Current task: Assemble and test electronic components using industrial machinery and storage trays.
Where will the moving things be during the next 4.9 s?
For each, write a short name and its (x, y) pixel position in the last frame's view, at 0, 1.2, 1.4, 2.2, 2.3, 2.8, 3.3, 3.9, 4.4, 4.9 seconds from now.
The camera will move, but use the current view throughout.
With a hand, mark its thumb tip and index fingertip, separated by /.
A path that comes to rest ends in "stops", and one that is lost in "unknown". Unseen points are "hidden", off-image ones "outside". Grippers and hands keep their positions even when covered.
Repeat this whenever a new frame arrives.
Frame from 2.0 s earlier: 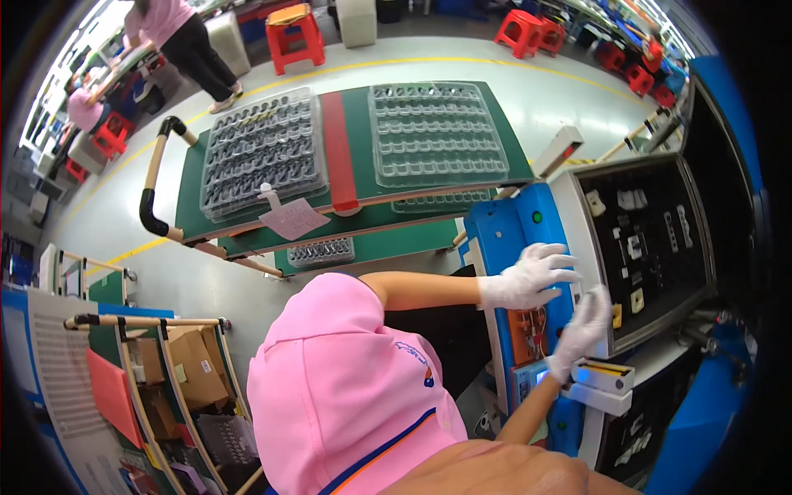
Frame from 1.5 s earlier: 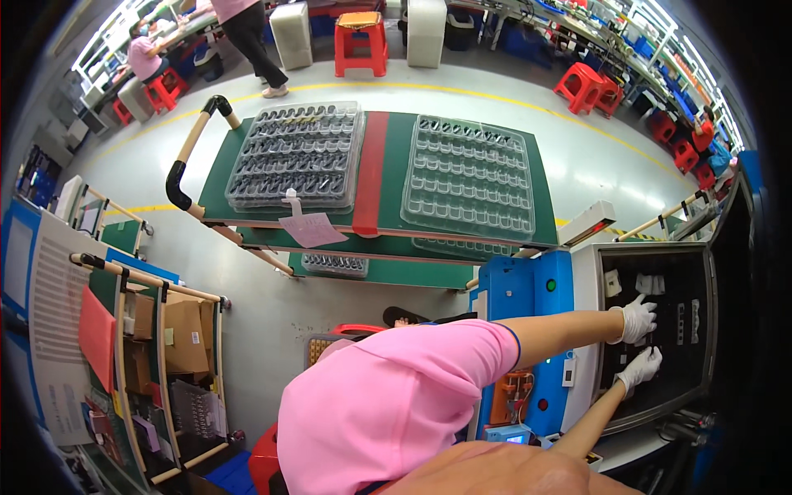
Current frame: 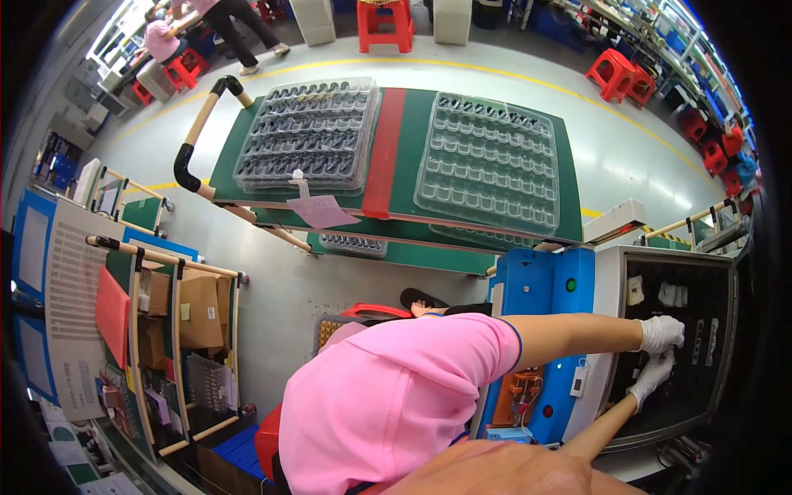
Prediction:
small black earbud component: (674, 343) (568, 328) (566, 318) (440, 99) (436, 105) (441, 98) (442, 97) hidden hidden hidden
small black earbud component: hidden hidden hidden hidden hidden hidden hidden (349, 63) (485, 203) (531, 350)
small black earbud component: hidden (531, 352) (531, 352) (531, 352) (531, 352) (531, 352) (531, 352) (531, 352) (532, 348) (520, 438)
red-handled toggle clamp lever: hidden (518, 404) (518, 404) (525, 405) (525, 406) (525, 406) (516, 402) (529, 401) (524, 418) (519, 434)
left hand: (667, 348)/(679, 348) (572, 334)/(574, 332) (562, 325)/(574, 321) (448, 108)/(439, 96) (446, 112)/(435, 98) (437, 118)/(429, 109) (346, 74)/(345, 75) (342, 70)/(345, 63) (490, 211)/(490, 202) (530, 354)/(537, 354)
right hand: (658, 349)/(667, 343) (549, 398)/(559, 407) (537, 398)/(550, 400) (518, 397)/(530, 395) (518, 397)/(530, 395) (519, 396)/(535, 390) (510, 396)/(531, 383) (528, 398)/(538, 392) (527, 353)/(535, 345) (512, 436)/(528, 435)

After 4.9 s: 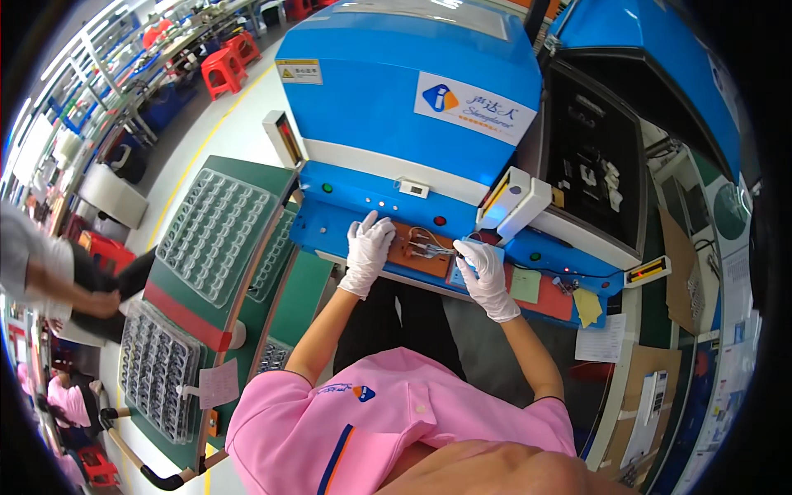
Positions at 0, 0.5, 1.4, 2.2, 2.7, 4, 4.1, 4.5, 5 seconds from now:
small black earbud component: (458, 251) (446, 251) (607, 163) (586, 173) (591, 176) hidden hidden hidden hidden
small black earbud component: (588, 174) (588, 174) (588, 174) (598, 153) (520, 261) (371, 248) (349, 262) (343, 251) (382, 232)
red-handled toggle clamp lever: (453, 252) (448, 255) (439, 250) (439, 250) (439, 250) (424, 247) (415, 245) (441, 245) (447, 246)
left hand: (390, 234)/(391, 227) (388, 233)/(387, 224) (605, 248)/(614, 181) (601, 161)/(603, 147) (508, 279)/(516, 269) (372, 254)/(371, 240) (348, 256)/(346, 246) (347, 255)/(346, 242) (383, 236)/(381, 222)
right hand: (458, 259)/(455, 243) (448, 260)/(446, 244) (611, 172)/(614, 166) (584, 176)/(585, 167) (602, 181)/(604, 159) (429, 264)/(426, 245) (419, 259)/(414, 239) (441, 239)/(435, 228) (398, 230)/(389, 217)

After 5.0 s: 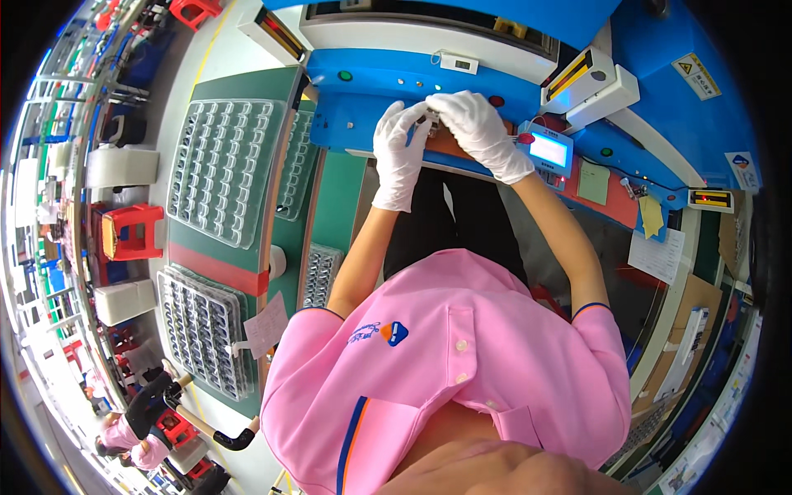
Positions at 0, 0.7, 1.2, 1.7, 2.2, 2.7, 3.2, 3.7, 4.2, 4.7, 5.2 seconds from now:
small black earbud component: hidden hidden hidden outside (375, 37) (395, 63) (391, 57) (175, 188) (184, 191) (193, 190) (193, 199)
small black earbud component: (433, 109) (515, 130) (474, 76) outside outside outside outside outside hidden hidden hidden
red-handled toggle clamp lever: (507, 134) (518, 137) (488, 134) stops
left hand: (424, 124)/(420, 107) (431, 124)/(428, 109) (445, 59)/(424, 10) outside (378, 41)/(371, 27) (396, 66)/(396, 54) (391, 70)/(394, 59) (171, 197)/(167, 191) (182, 200)/(183, 189) (196, 192)/(189, 189) (157, 300)/(156, 299)
right hand: (442, 114)/(429, 100) (512, 133)/(514, 113) (470, 81)/(467, 57) outside outside (481, 70)/(482, 60) (490, 100)/(489, 81) (475, 132)/(472, 121) (478, 131)/(477, 120) (477, 133)/(475, 120) (482, 134)/(473, 125)

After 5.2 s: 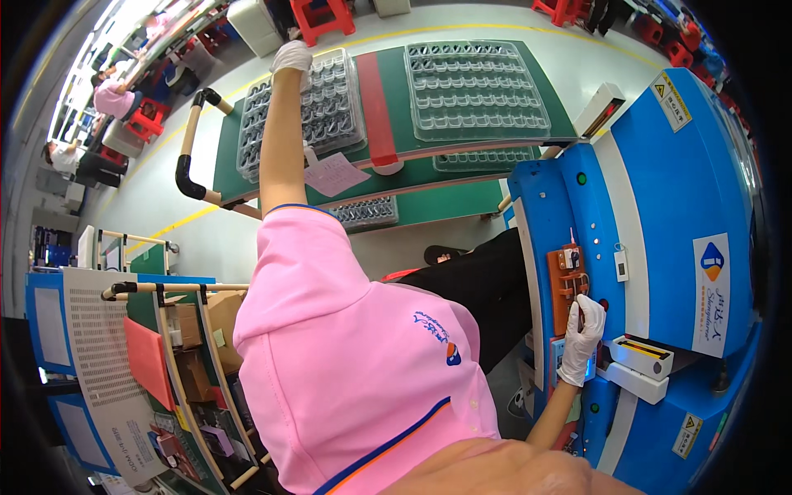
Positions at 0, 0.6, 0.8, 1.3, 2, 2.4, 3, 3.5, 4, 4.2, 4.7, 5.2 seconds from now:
small black earbud component: hidden hidden hidden hidden hidden (677, 426) (677, 421) (676, 418) (591, 400) (580, 392) (581, 379) (571, 395)
small black earbud component: (569, 257) (568, 248) (563, 248) (579, 271) (581, 317) (622, 373) (658, 432) (664, 412) stops
small black earbud component: (306, 56) (275, 76) (301, 54) (579, 247) (564, 256) (570, 257) stops
left hand: (304, 54)/(303, 53) (285, 72)/(287, 67) (307, 61)/(314, 49) (571, 256)/(581, 243) (563, 260)/(574, 258) (575, 346)/(584, 358) (655, 427)/(666, 419) (674, 420)/(684, 420) (574, 401)/(584, 400) (574, 381)/(581, 385) (572, 375)/(581, 382) (562, 389)/(569, 394)
right hand: (575, 307)/(579, 298) (575, 271)/(586, 253) (565, 259)/(572, 247) (572, 287)/(587, 278) (577, 318)/(590, 312) (619, 381)/(632, 380) (659, 425)/(664, 425) (663, 402)/(669, 401) (661, 408)/(668, 403) (658, 436)/(675, 437) (576, 461)/(579, 480) (582, 462)/(590, 478)

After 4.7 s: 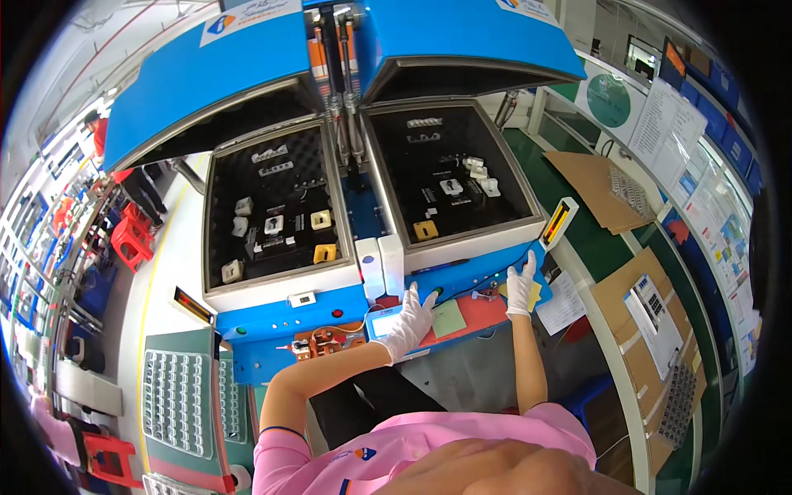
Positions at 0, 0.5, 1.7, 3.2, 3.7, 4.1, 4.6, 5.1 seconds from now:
small black earbud component: (423, 304) (421, 329) (153, 416) (150, 438) (161, 422) stops
small black earbud component: (301, 348) (301, 348) (301, 348) (301, 348) (301, 348) (301, 348) (303, 344) (308, 332)
small black earbud component: hidden hidden hidden hidden outside outside (231, 386) (286, 344)
red-handled toggle clamp lever: (346, 340) (346, 340) (346, 340) (346, 340) (347, 338) (368, 325) stops
left hand: (419, 316)/(427, 302) (416, 341)/(422, 330) (149, 417)/(147, 409) (148, 437)/(147, 440) outside outside (249, 377)/(241, 372) (299, 336)/(289, 330)
right hand: (511, 268)/(531, 251) (501, 272)/(519, 250) (367, 332)/(353, 323) (343, 353)/(320, 325) (347, 347)/(332, 338) (358, 322)/(355, 321) (316, 343)/(301, 342) (314, 330)/(302, 326)

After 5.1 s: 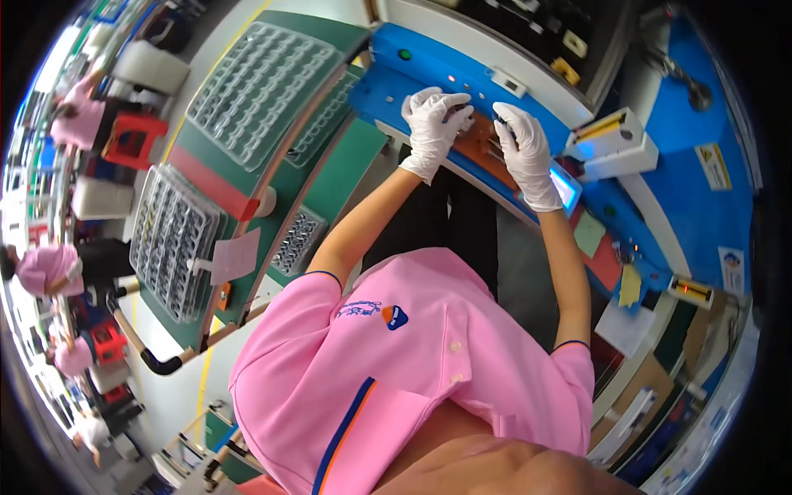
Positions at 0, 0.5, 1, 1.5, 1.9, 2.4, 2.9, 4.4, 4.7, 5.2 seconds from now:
small black earbud component: (528, 4) (528, 4) (528, 4) (528, 4) (533, 7) outside outside (418, 141) (416, 137) (449, 119)
small black earbud component: (499, 120) (540, 169) (537, 157) (535, 44) (548, 13) (543, 9) (572, 19) hidden hidden hidden
red-handled toggle clamp lever: (541, 171) (541, 173) (538, 168) (516, 162) (516, 162) (516, 162) (516, 162) (510, 154) (539, 167) hidden
left hand: (468, 111)/(465, 98) (474, 126)/(474, 114) (470, 126)/(470, 115) (487, 87)/(492, 59) (537, 20)/(537, 13) (534, 3)/outside outside (414, 136)/(419, 131) (413, 134)/(416, 128) (460, 124)/(458, 109)
right hand: (500, 123)/(496, 109) (539, 171)/(541, 161) (531, 162)/(536, 150) (535, 51)/(538, 38) (554, 17)/(557, 13) (541, 11)/(542, 5) (543, 12)/(547, 1) (500, 157)/(505, 145) (526, 150)/(537, 160) (469, 122)/(463, 110)

